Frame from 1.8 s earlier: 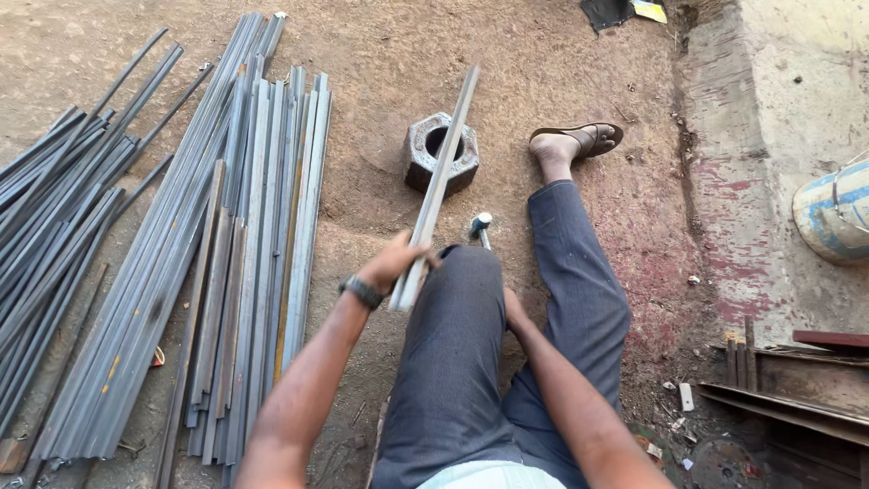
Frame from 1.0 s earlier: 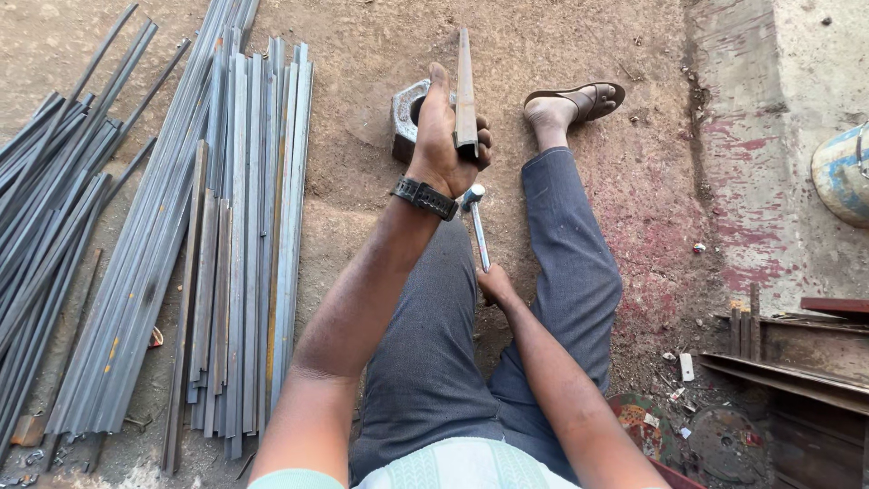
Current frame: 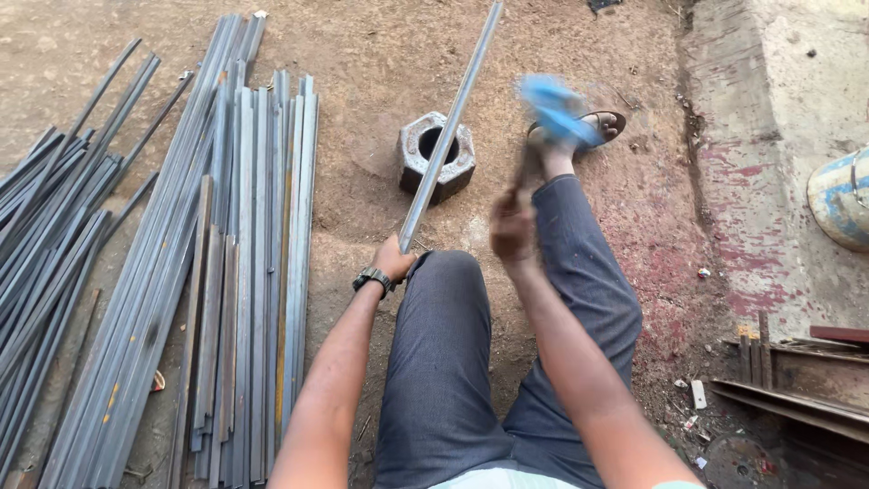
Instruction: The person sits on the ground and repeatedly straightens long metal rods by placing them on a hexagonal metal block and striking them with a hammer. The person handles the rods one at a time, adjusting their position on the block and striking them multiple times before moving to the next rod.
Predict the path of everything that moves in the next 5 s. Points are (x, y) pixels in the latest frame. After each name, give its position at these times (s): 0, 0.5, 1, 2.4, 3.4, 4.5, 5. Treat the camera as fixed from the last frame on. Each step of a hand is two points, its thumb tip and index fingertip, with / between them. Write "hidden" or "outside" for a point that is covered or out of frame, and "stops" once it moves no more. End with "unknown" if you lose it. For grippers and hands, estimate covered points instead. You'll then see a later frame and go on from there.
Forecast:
blue-headed hammer: (532, 152) (485, 261) (490, 272) (496, 279) (503, 274) hidden (529, 307)
grey metal rod: (449, 133) (438, 159) (375, 431) outside outside outside hidden
grey metal rod with yellow streak: (289, 258) (289, 258) (289, 258) (289, 258) (289, 258) (289, 258) (299, 285)
left hand: (412, 256)/(402, 247) (399, 283)/(387, 274) outside outside outside outside/(304, 487) (294, 440)/(291, 434)
right hand: (506, 194)/(498, 204) (488, 296)/(498, 315) (493, 311)/(500, 316) (489, 292)/(491, 293) (515, 306)/(497, 299) (501, 305)/(499, 305) (519, 313)/(522, 317)

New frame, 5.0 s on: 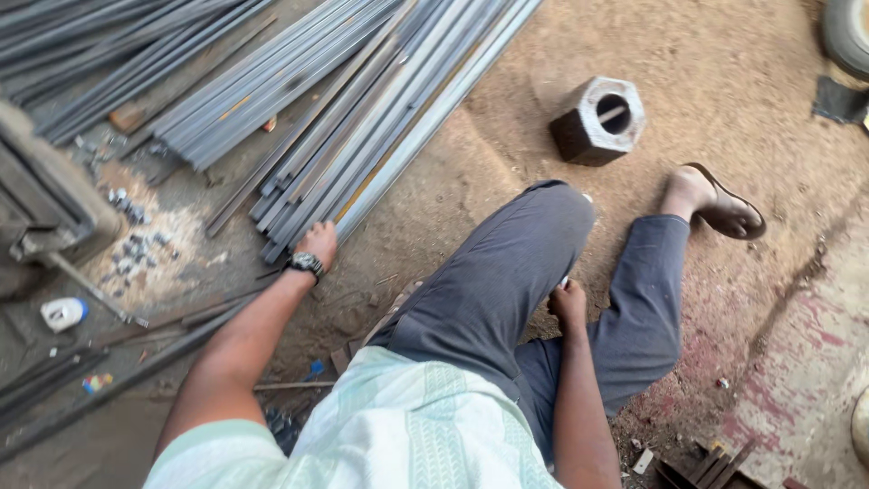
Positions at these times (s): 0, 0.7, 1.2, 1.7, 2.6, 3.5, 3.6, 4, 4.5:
blue-headed hammer: (565, 281) (575, 237) (568, 240) (571, 239) (577, 236) (584, 229) (593, 216) (646, 207) (673, 113)
grey metal rod with yellow streak: (424, 111) (455, 117) (540, 129) (683, 99) (728, 87) (704, 92) (675, 97) (633, 101) (649, 88)
left hand: (325, 237)/(326, 232) (396, 234)/(376, 234) (423, 258)/(412, 254) (655, 119)/(661, 140) (721, 64)/(750, 96) (726, 52)/(717, 93) (681, 101)/(663, 124) (537, 172)/(531, 168) (555, 163)/(549, 160)
right hand: (552, 280)/(552, 286) (549, 270)/(552, 279) (545, 274)/(546, 280) (542, 278)/(551, 272) (556, 266)/(557, 272) (562, 257)/(552, 266) (567, 254)/(556, 261) (621, 242)/(603, 253) (652, 146)/(639, 151)

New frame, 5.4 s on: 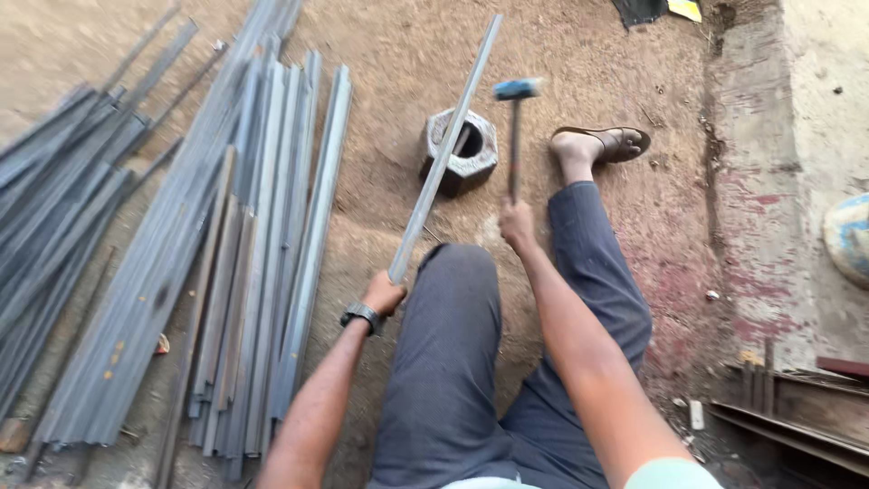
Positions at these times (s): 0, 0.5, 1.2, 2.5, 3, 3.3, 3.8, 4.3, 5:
blue-headed hammer: (515, 147) (492, 224) (492, 235) (472, 155) (576, 128) (582, 133) (505, 203) (502, 239) (532, 179)
grey metal rod with yellow streak: (447, 149) (441, 108) (467, 84) (436, 138) (423, 169) (417, 214) (430, 197) (505, 113) (452, 130)
left hand: (397, 286)/(396, 287) (411, 131)/(457, 156) (448, 99)/(489, 102) (409, 279)/(407, 283) (389, 323)/(385, 323) (376, 379)/(376, 374) (393, 299)/(405, 316) (492, 125)/(521, 141) (412, 247)/(400, 234)
right hand: (500, 191)/(501, 213) (488, 273)/(498, 281) (483, 274)/(489, 281) (472, 198)/(480, 198) (540, 194)/(528, 205) (523, 160)/(520, 155) (491, 245)/(505, 248) (486, 268)/(494, 271) (528, 226)/(523, 239)

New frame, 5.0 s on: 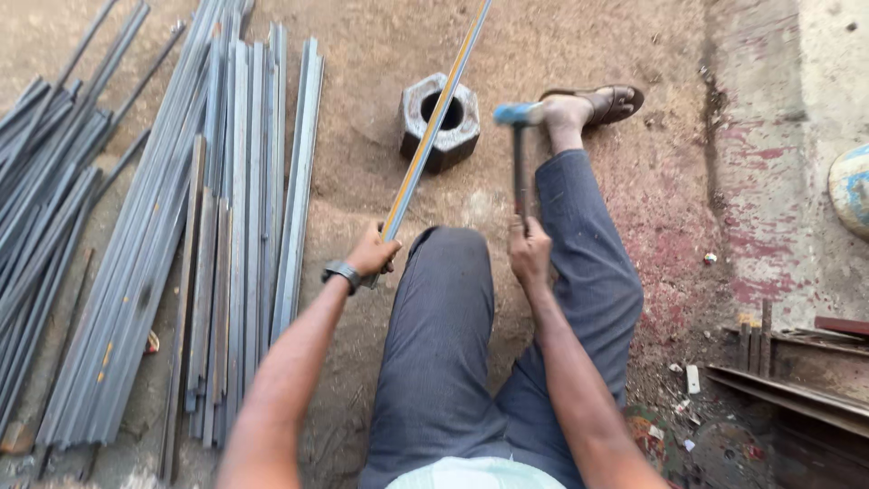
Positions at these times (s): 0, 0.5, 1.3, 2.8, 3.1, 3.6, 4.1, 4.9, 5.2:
blue-headed hammer: (519, 168) (482, 131) (496, 120) (491, 221) (491, 221) (490, 222) (492, 228) (720, 188) (467, 146)
grey metal rod with yellow streak: (437, 120) (445, 110) (429, 151) (464, 95) (470, 92) (483, 95) (491, 97) (448, 96) (455, 88)
left hand: (399, 241)/(388, 228) (404, 245)/(396, 235) (386, 302)/(374, 288) (412, 97)/(480, 105) (425, 85)/(483, 103) (422, 80)/(491, 92) (435, 66)/(483, 85) (416, 201)/(412, 194) (417, 199)/(414, 191)
right hand: (515, 218)/(511, 231) (478, 166)/(496, 160) (479, 177)/(492, 172) (472, 251)/(476, 265) (474, 254)/(478, 264) (473, 253)/(476, 264) (487, 236)/(481, 248) (620, 207)/(596, 190) (495, 185)/(504, 171)

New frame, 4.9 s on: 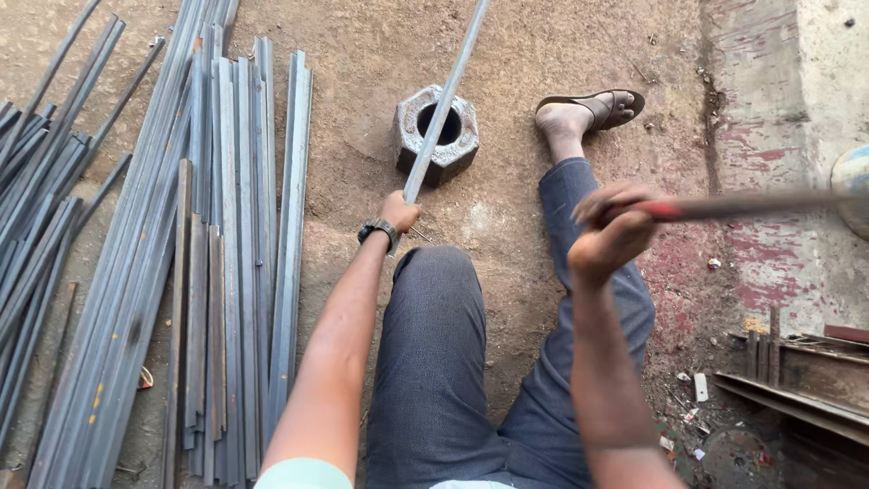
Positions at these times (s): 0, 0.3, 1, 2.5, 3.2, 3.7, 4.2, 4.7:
blue-headed hammer: (747, 205) (468, 154) (511, 100) (487, 244) (487, 221) (774, 248) (514, 202) (486, 228)
grey metal rod with yellow streak: (445, 102) (453, 93) (419, 163) (492, 132) (432, 123) (464, 95) (457, 108) (464, 158)
left hand: (417, 210)/(412, 203) (418, 208)/(413, 200) (370, 330)/(369, 321) (451, 130)/(504, 143) (380, 258)/(367, 257) (430, 202)/(430, 204) (419, 224)/(420, 231) (446, 212)/(466, 225)
right hand: (640, 225)/(613, 206) (499, 194)/(507, 179) (495, 158)/(499, 166) (476, 284)/(488, 282) (490, 254)/(489, 270) (624, 221)/(607, 195) (502, 247)/(510, 252) (484, 290)/(488, 285)

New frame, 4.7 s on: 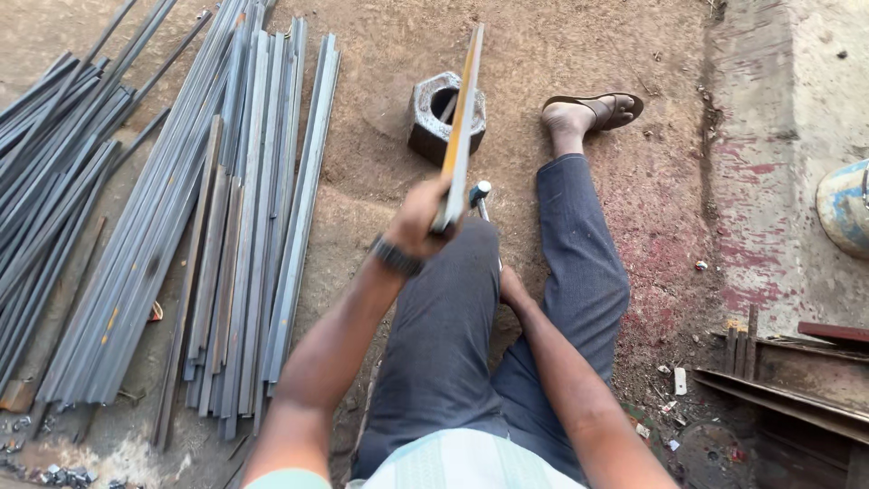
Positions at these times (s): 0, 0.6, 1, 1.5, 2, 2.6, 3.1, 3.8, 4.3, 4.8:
blue-headed hammer: (485, 215) (488, 237) (487, 211) (638, 176) (482, 129) (502, 111) (488, 222) (495, 248) (493, 250) (489, 212)
grey metal rod with yellow streak: (463, 125) (491, 86) (453, 131) (451, 101) (455, 103) (433, 132) (452, 123) (473, 86) (467, 85) (445, 142)
left hand: (445, 174)/(462, 187) (470, 97)/(503, 117) (437, 190)/(445, 201) (429, 193)/(427, 194) (434, 206)/(428, 205) (400, 268)/(396, 267) (441, 168)/(455, 183) (429, 90)/(489, 101) (431, 94)/(490, 105) (424, 204)/(439, 224)
right hand: (479, 272)/(484, 269) (482, 275)/(491, 279) (489, 260)/(487, 270) (580, 226)/(557, 223) (483, 177)/(479, 196) (476, 167)/(484, 170) (481, 271)/(487, 274) (479, 274)/(480, 281) (479, 274)/(479, 279) (495, 261)/(495, 267)

